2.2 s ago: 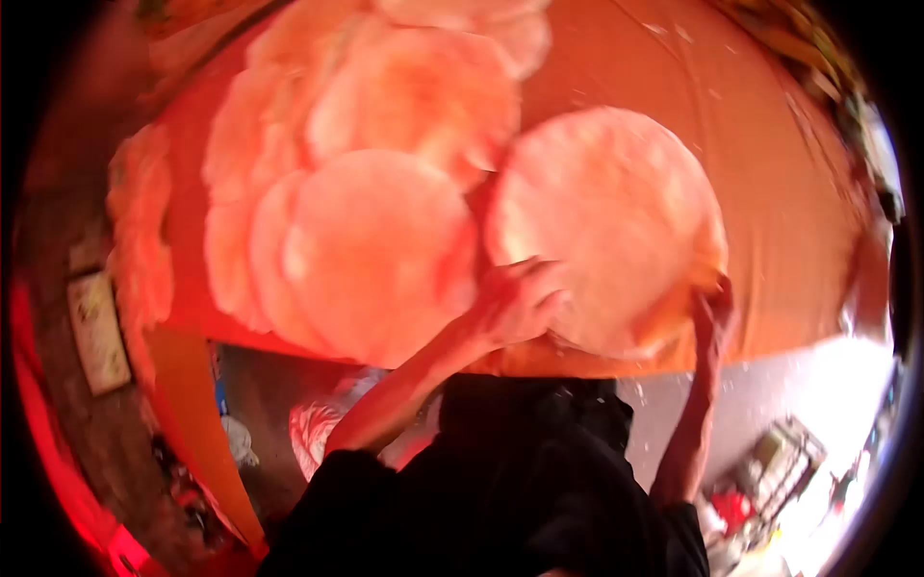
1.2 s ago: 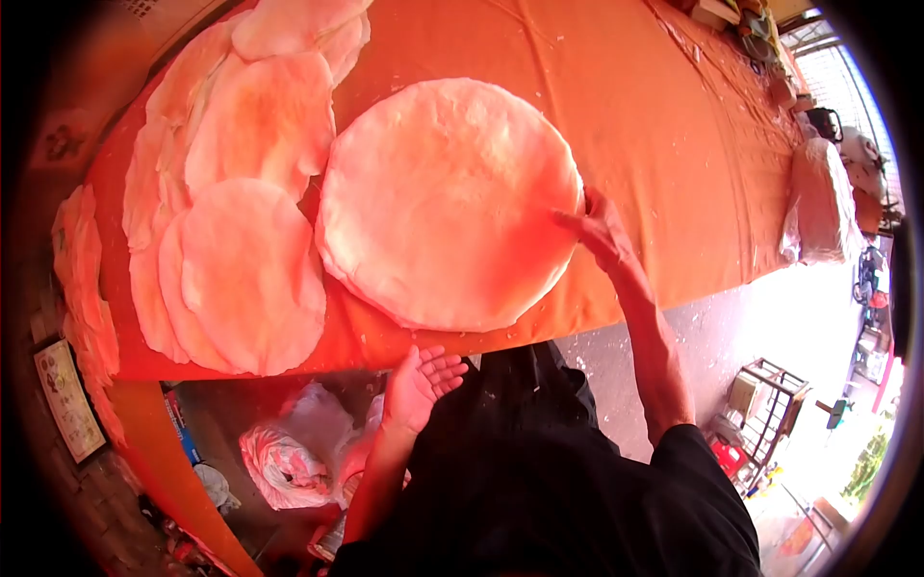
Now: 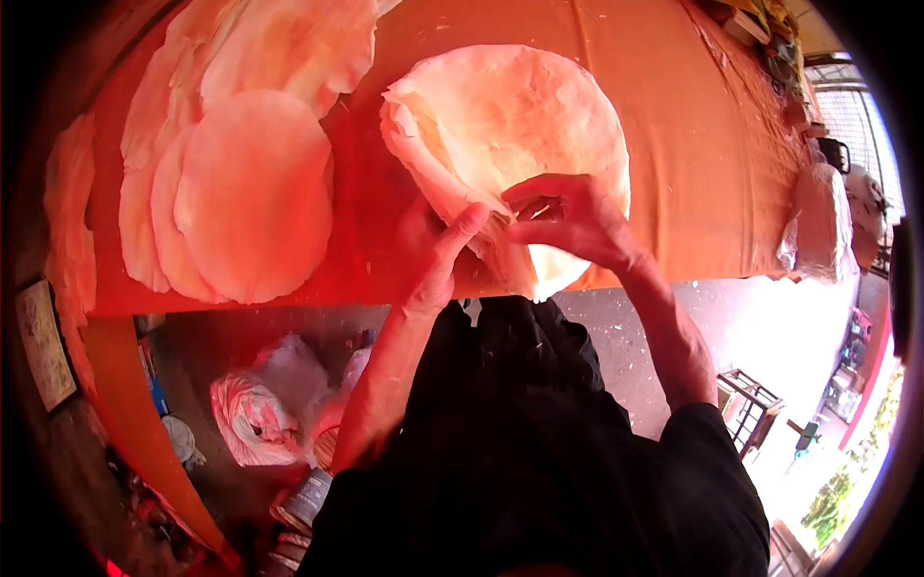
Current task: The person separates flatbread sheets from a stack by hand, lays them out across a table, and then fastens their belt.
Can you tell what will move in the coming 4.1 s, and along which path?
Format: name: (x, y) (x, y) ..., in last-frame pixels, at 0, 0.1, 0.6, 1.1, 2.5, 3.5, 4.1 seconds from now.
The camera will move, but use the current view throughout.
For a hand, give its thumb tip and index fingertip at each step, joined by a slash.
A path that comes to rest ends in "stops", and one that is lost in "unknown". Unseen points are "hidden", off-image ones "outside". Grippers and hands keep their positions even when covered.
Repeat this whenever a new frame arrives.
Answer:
stack of round flatbread sheets: (508, 159) (511, 159) (510, 165) (511, 164) (529, 156) (508, 174) (484, 193)
round flatbread sheet: hidden (511, 145) (503, 158) (508, 154) (719, 105) stops
round flatbread sheet: hidden hidden hidden hidden hidden (510, 167) (577, 120)
left hand: (478, 205)/(471, 175) (480, 201)/(468, 175) (458, 214)/(453, 192) (453, 225)/(455, 212) (462, 231)/(433, 189) (460, 243)/(443, 203) (411, 252)/(411, 230)
right hand: (514, 232)/(511, 199) (525, 220)/(519, 204) (517, 209)/(520, 207) (493, 224)/(494, 209) (506, 248)/(494, 213) (492, 247)/(491, 238) (645, 86)/(633, 68)

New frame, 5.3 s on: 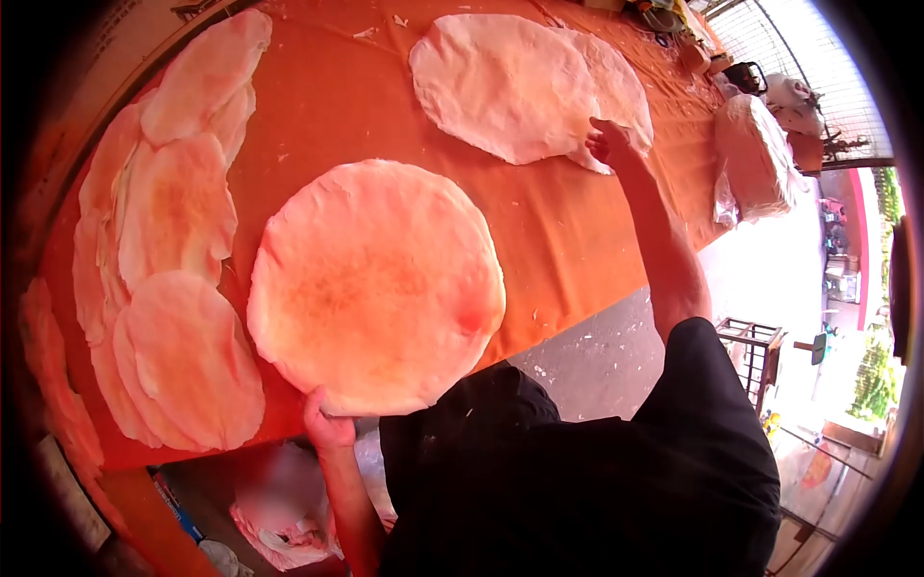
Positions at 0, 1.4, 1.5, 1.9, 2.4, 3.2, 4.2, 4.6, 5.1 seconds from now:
stack of round flatbread sheets: (375, 286) (356, 307) (356, 307) (366, 327) (381, 289) (358, 308) (362, 313) (366, 309) (375, 290)
round flatbread sheet: hidden (310, 361) (288, 395) (412, 247) (640, 91) (624, 183) stops
round flatbread sheet: hidden hidden hidden hidden hidden (359, 303) (361, 309) (439, 190) outside
left hand: (315, 388)/(316, 364) (327, 379)/(313, 357) (329, 377)/(315, 355) (323, 390)/(311, 361) (314, 389)/(308, 358) (332, 374)/(317, 342) (337, 379)/(321, 353) (322, 387)/(313, 362) (321, 388)/(310, 364)
right hand: (587, 116)/(589, 126) (356, 350)/(359, 347) (350, 385)/(360, 376) (484, 197)/(474, 194) (691, 130)/(682, 120) (358, 369)/(361, 365) (371, 340)/(378, 333) (525, 147)/(513, 129) outside

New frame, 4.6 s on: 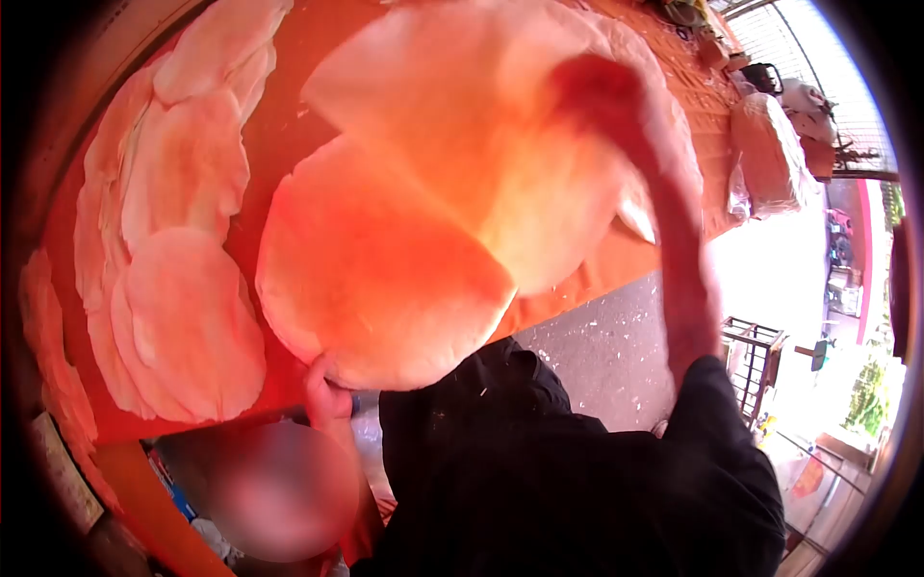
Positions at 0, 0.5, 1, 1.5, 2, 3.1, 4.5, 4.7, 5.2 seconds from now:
stack of round flatbread sheets: (381, 271) (390, 253) (399, 234) (378, 258) (370, 290) (368, 275) (361, 291) (359, 296) (350, 296)
round flatbread sheet: (484, 130) outside (592, 32) (592, 32) (592, 32) hidden hidden hidden hidden
round flatbread sheet: hidden hidden hidden (377, 251) (392, 229) (507, 189) stops
left hand: (329, 351)/(321, 325) (328, 353)/(317, 328) (353, 334)/(325, 290) (345, 326)/(327, 301) (317, 358)/(303, 330) (320, 361)/(298, 325) (282, 381)/(278, 338) (302, 372)/(290, 324) (291, 361)/(278, 338)
right hand: (567, 102)/(555, 85) outside (390, 319)/(376, 294) (373, 310)/(378, 304) (443, 224)/(424, 207) (346, 363)/(332, 318) (524, 289)/(533, 258) (344, 379)/(333, 333) (342, 332)/(348, 326)

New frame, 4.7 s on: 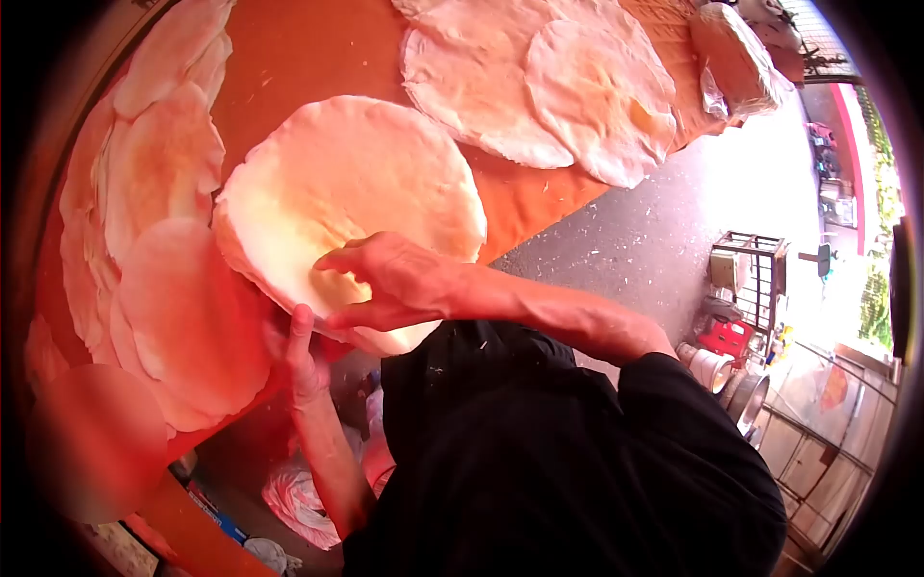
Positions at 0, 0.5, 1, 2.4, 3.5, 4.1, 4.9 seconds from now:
stack of round flatbread sheets: (351, 216) (344, 234) (351, 231) (311, 233) (323, 249) (325, 241) (269, 248)
round flatbread sheet: hidden (346, 205) (623, 13) (526, 94) stops
round flatbread sheet: hidden hidden hidden hidden (395, 54) outside outside
left hand: (303, 310)/(285, 269) (293, 316)/(277, 298) (283, 327)/(285, 311) (279, 315)/(279, 277) (268, 334)/(264, 313) (259, 346)/(251, 319) (248, 304)/(249, 281)
right hand: (349, 306)/(331, 261) (340, 261)/(345, 257) outside (317, 326)/(301, 270) outside outside (274, 305)/(282, 303)

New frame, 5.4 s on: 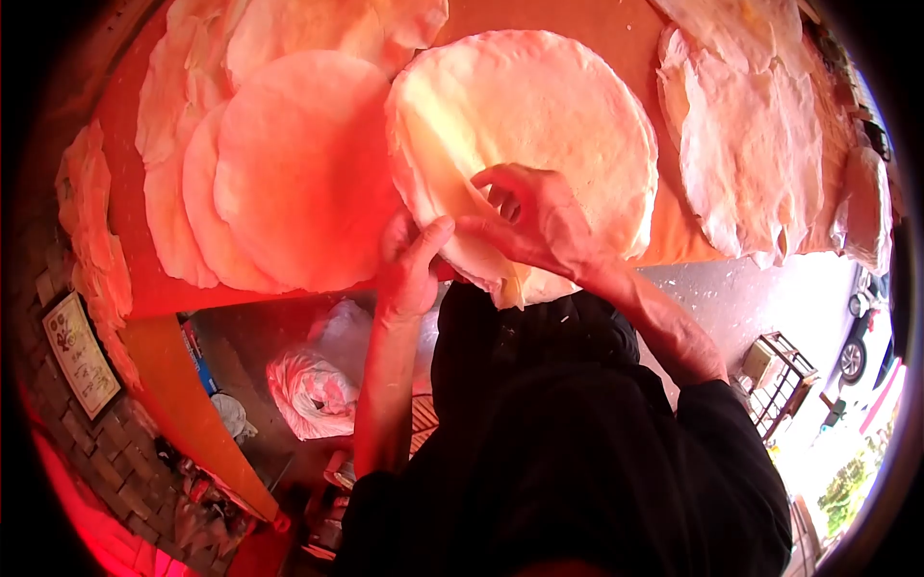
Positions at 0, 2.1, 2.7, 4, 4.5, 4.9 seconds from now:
round flatbread sheet: (527, 151) hidden outside (607, 25) stops

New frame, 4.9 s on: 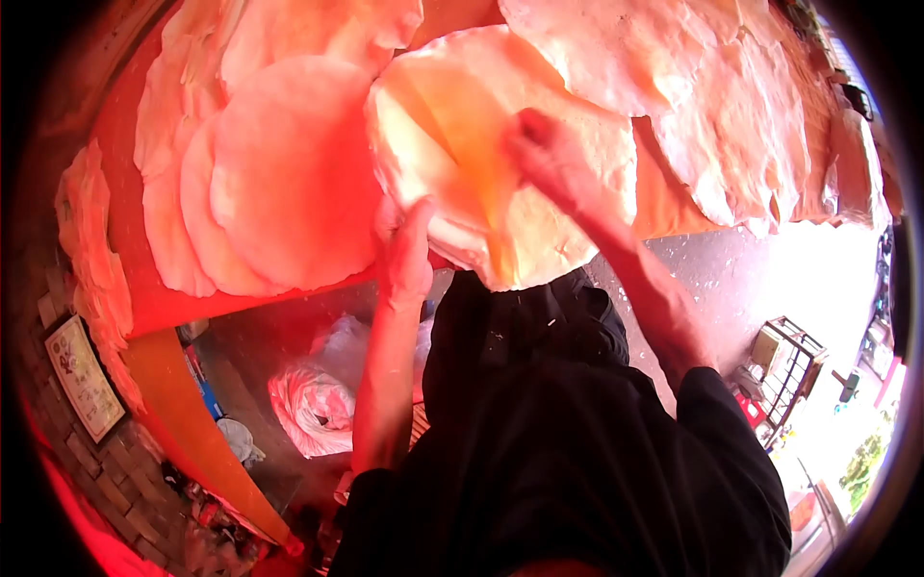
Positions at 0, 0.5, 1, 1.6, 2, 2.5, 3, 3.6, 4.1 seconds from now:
stack of round flatbread sheets: (502, 162) (452, 176) (447, 177) (445, 171) (438, 172) (423, 222) (446, 170) stops
round flatbread sheet: (508, 144) (688, 154) (749, 61) (663, 109) stops
round flatbread sheet: hidden hidden hidden (441, 159) (435, 164) (464, 116) hidden (698, 118) hidden
left hand: (430, 200)/(430, 180) (341, 247)/(333, 217) (330, 257)/(332, 232) (374, 227)/(378, 201) (371, 228)/(371, 213) (334, 262)/(330, 236) (321, 248)/(299, 235) (469, 131)/(465, 111) unknown
right hand: (501, 143)/(503, 145) (787, 125)/(778, 112) (730, 129)/(721, 117) (416, 223)/(408, 206) (402, 215)/(403, 212) (535, 80)/(533, 84) unknown

